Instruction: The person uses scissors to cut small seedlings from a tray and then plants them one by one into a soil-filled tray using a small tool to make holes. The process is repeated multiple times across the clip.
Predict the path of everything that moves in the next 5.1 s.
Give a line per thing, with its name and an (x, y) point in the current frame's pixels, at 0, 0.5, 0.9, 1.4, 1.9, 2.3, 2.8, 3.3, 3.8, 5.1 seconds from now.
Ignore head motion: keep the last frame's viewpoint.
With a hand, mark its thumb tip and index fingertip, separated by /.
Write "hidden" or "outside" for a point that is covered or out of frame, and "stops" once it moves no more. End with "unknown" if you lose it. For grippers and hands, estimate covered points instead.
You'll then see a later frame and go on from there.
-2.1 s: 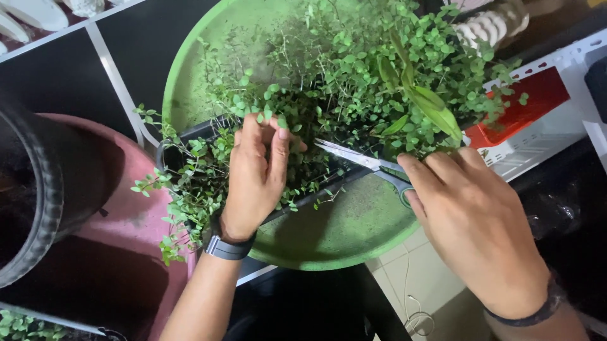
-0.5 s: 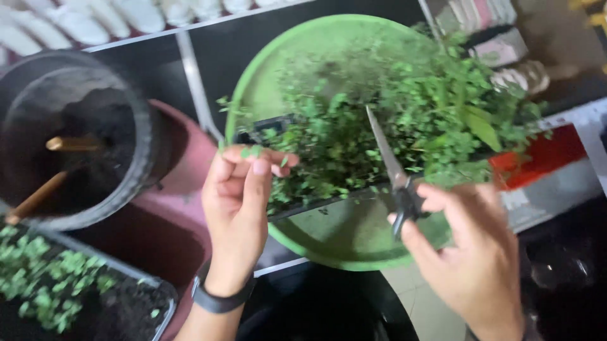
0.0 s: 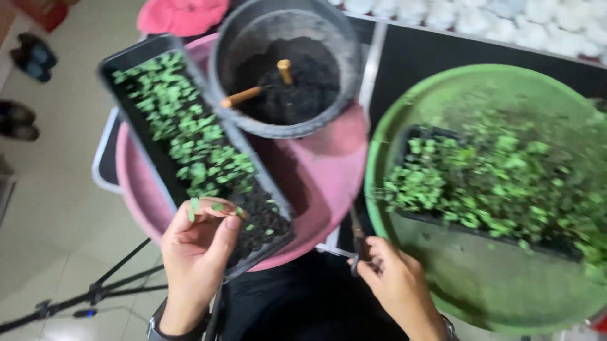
scissors with gray-green handles: (358, 237) (333, 207) (321, 189) (315, 184) (293, 182) stops
small green seedling cutting: (211, 207) (178, 200) (184, 188) (202, 181) (217, 215) (209, 205) (213, 176) (183, 190) (184, 182) (210, 175)
left hand: (234, 218)/(225, 218) (182, 207)/(181, 206) (190, 189)/(185, 187) (204, 187)/(202, 185) (216, 216)/(217, 216) (212, 211)/(209, 211) (163, 190)/(161, 170) (181, 193)/(170, 161) (193, 183)/(187, 163) (208, 179)/(217, 166)
right hand: (356, 264)/(363, 245) (350, 229)/(344, 211) (335, 196)/(328, 187) (323, 195)/(322, 181) (240, 222)/(237, 216) (226, 215)/(230, 219) (234, 195)/(236, 199) (222, 200)/(223, 206) (241, 170)/(232, 161) (270, 167)/(269, 168)

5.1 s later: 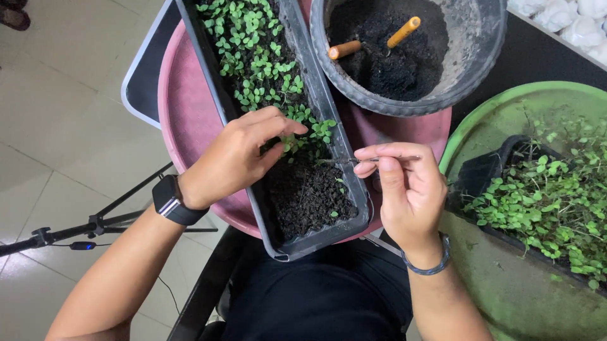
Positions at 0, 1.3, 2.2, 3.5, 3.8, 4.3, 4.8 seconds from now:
thin metal planting tool: (353, 161) (357, 170) (322, 168) (310, 170) (334, 163) (332, 160) (330, 159)
left hand: (284, 146)/(303, 135) (278, 140)/(292, 133) (283, 147)/(302, 138) (247, 128)/(279, 115) (242, 132)/(272, 133) (257, 133)/(279, 133) (255, 134)/(279, 131)
right hand: (388, 157)/(379, 155) (363, 168)/(363, 163) (327, 170)/(327, 170) (321, 184)/(319, 182) (350, 167)/(352, 166) (347, 162)/(346, 160) (345, 161)/(344, 162)

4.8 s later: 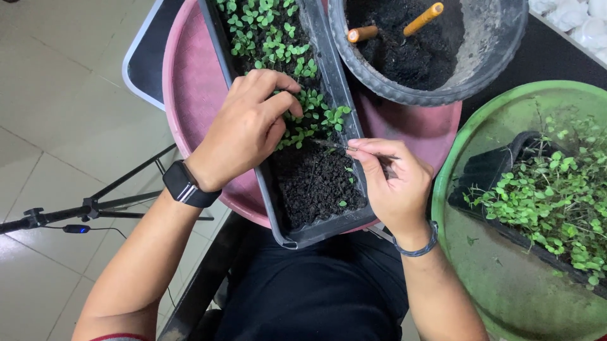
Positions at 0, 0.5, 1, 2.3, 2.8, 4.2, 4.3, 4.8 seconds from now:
thin metal planting tool: (346, 147) (341, 149) (340, 149) (339, 153) (339, 151) (343, 168) (346, 167) (335, 167)
left hand: (269, 119)/(295, 116) (268, 118)/(294, 115) (267, 119)/(295, 115) (244, 109)/(233, 72) stops
right hand: (362, 150)/(360, 150) (351, 150)/(351, 148) (346, 151)/(348, 148) (344, 153)/(349, 157) (348, 151)/(351, 156) (357, 178)/(358, 185) (358, 177)/(362, 183) (338, 180)/(342, 179)

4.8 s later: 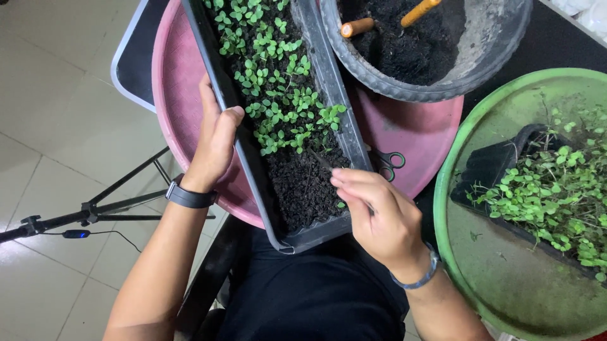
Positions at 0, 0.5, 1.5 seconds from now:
thin metal planting tool: (331, 170) (324, 177) (350, 159)
right hand: (335, 183)/(339, 182) (333, 204)/(335, 204) (358, 167)/(357, 168)

